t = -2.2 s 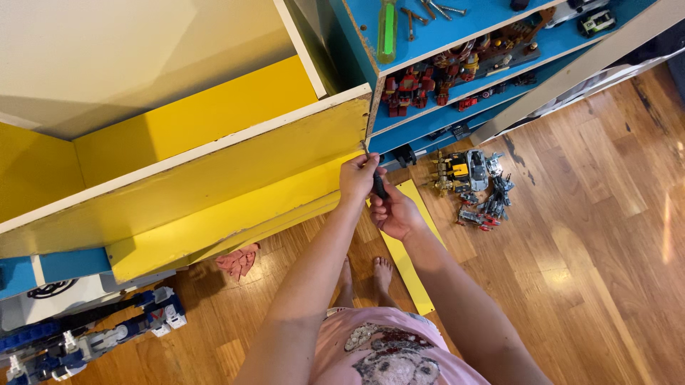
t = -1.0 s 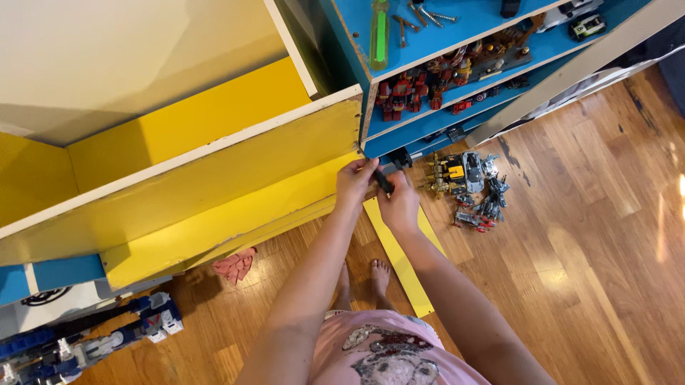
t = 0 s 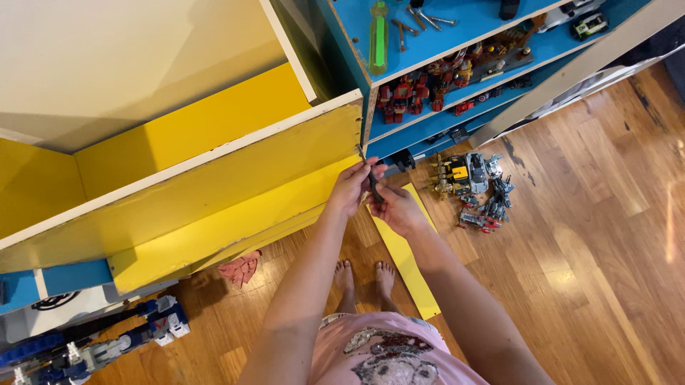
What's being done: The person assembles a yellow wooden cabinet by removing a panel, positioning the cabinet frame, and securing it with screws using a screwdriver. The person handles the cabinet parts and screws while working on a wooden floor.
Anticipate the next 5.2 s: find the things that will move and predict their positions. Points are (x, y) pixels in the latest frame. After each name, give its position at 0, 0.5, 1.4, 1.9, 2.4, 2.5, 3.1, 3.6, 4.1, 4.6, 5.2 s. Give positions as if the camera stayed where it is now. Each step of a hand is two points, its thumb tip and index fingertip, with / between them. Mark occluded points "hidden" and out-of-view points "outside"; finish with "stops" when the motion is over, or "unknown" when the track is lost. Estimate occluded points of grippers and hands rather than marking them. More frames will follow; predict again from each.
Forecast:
left hand: (367, 167)/(375, 161) (366, 160)/(370, 159) (374, 161)/(375, 161) (369, 161)/(375, 161) (367, 162)/(375, 159) (370, 161)/(376, 160) (366, 164)/(374, 159) (372, 167)/(379, 164) (374, 162)/(373, 166) (379, 164)/(378, 171) (358, 150)/(363, 153)
right hand: (379, 185)/(373, 188) (382, 181)/(365, 192) (374, 189)/(385, 186) (374, 189)/(380, 187) (381, 187)/(378, 188) (373, 190)/(382, 185) (381, 188)/(375, 190) (389, 181)/(376, 189) (375, 190)/(387, 182) (382, 187)/(392, 183) (378, 191)/(383, 189)

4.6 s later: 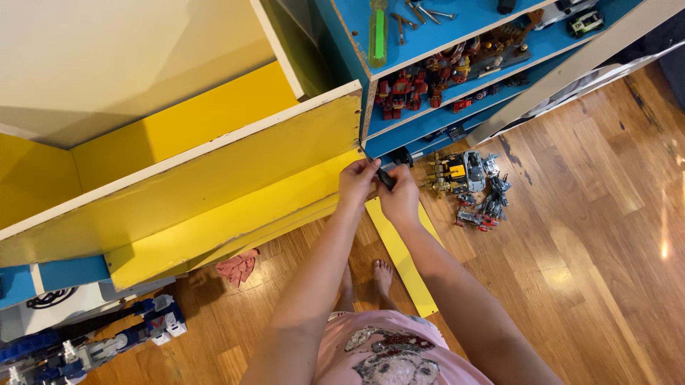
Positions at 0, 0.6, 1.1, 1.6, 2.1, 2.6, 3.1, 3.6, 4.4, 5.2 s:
black-handled screwdriver: (381, 174) (375, 174) (391, 179) (395, 163) (377, 157) (372, 158) (406, 157) (455, 20) (380, 81) (303, 54)
yellow wooden cabinet: (194, 180) (194, 180) (194, 183) (193, 182) (201, 176) (197, 176) (194, 181) (194, 181) (194, 181) (137, 182)
metal screw: (360, 147) (359, 146) (360, 150) (357, 151) (359, 151) (359, 151) (382, 149) (432, 17) hidden hidden
left hand: (377, 160)/(376, 167) (357, 146)/(362, 149) (358, 148)/(363, 150) (359, 147)/(361, 155) (353, 159)/(350, 153) (348, 154)/(349, 152) (358, 156)/(358, 149) (431, 102)/(435, 93) (350, 109)/(343, 95) (277, 130)/(270, 123)
right hand: (381, 182)/(390, 179) (376, 186)/(381, 185) (399, 186)/(397, 190) (385, 168)/(387, 163) (366, 146)/(363, 151) (367, 148)/(363, 153) (389, 162)/(389, 162) (446, 21)/(456, 9) (382, 88)/(371, 58) (306, 62)/(323, 61)

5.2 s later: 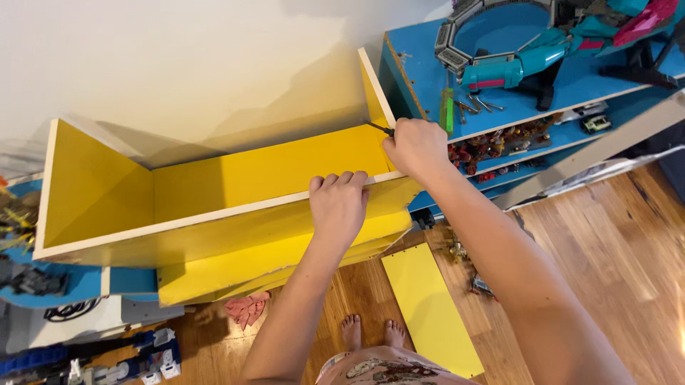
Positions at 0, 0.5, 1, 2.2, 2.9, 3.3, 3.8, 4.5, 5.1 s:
black-handled screwdriver: (389, 132) (388, 138) (417, 138) (335, 256) (160, 307) (143, 299) (132, 283) (136, 280) (134, 273)
yellow wooden cabinet: (230, 222) (230, 217) (236, 218) (248, 223) (253, 213) stops
metal screw: hidden hidden hidden hidden hidden (12, 295) (12, 295) (12, 295) (14, 278)
left hand: (364, 192)/(360, 186) (365, 188)/(361, 179) (366, 192)/(365, 180) (314, 212)/(315, 195) (135, 284)/(149, 272) (131, 270)/(146, 265) (128, 259)/(142, 257) (118, 259)/(121, 253) (135, 255)/(148, 263)
right hand: (390, 139)/(403, 139) (390, 146)/(404, 143) (423, 152)/(431, 134) (325, 263)/(326, 256) (156, 296)/(150, 311) (144, 287)/(133, 301) (137, 280)/(120, 294) (145, 275)/(130, 285) (139, 270)/(133, 289)

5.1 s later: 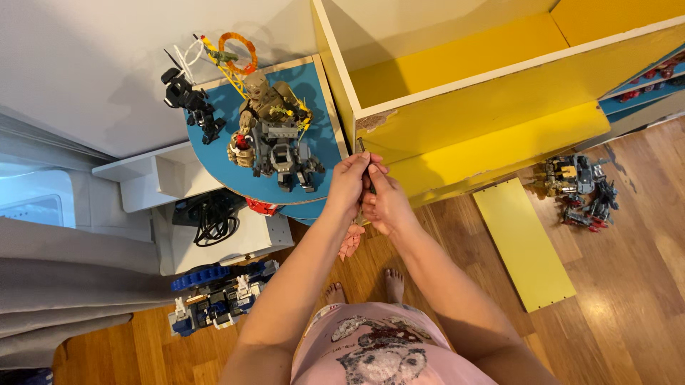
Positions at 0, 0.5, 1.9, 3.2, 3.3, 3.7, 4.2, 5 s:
left hand: (366, 154)/(378, 161) (365, 153)/(380, 157) (315, 181)/(280, 180) (365, 154)/(373, 155) (364, 155)/(371, 157) (372, 159)/(379, 159) (365, 159)/(376, 153) (364, 158)/(374, 154)
right hand: (375, 168)/(371, 186) (376, 170)/(368, 181) (374, 163)/(367, 173) (376, 181)/(370, 185) (384, 182)/(367, 194) (376, 196)/(387, 187) (381, 190)/(379, 186) (371, 201)/(377, 204)

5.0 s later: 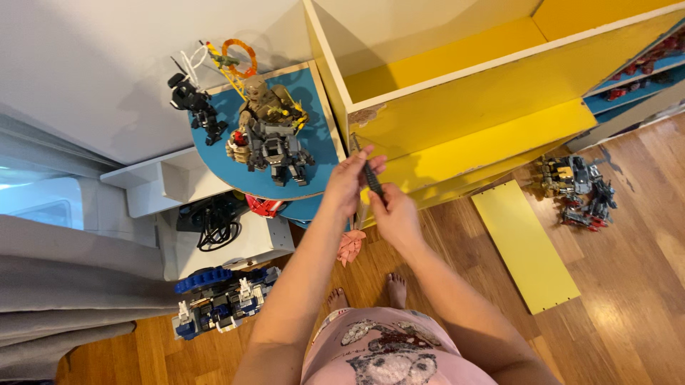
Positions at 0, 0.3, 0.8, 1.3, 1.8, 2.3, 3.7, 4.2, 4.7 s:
right hand: (370, 196)/(375, 199) (373, 195)/(384, 191) (379, 191)/(386, 182) (375, 187)/(373, 193) (380, 187)/(372, 190) (373, 197)/(384, 188) (376, 192)/(379, 184) (380, 186)/(391, 175) (373, 196)/(381, 189)

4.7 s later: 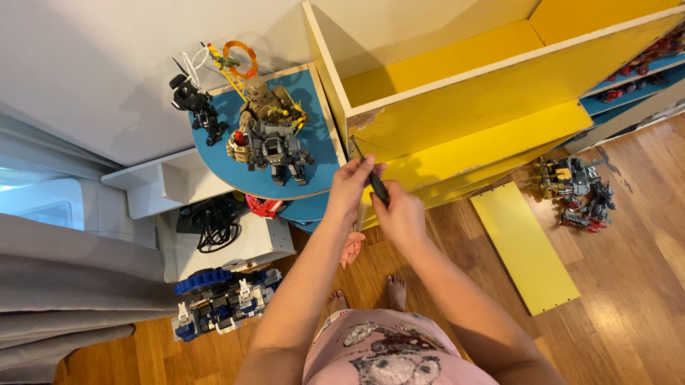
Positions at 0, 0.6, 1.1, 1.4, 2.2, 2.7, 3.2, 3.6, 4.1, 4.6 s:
right hand: (373, 196)/(381, 188) (383, 178)/(368, 188) (371, 185)/(363, 185) (371, 192)/(371, 194) (373, 196)/(382, 182) (367, 197)/(377, 193) (373, 188)/(376, 184) (381, 186)/(370, 187) (385, 186)/(371, 189) (376, 187)/(370, 188)

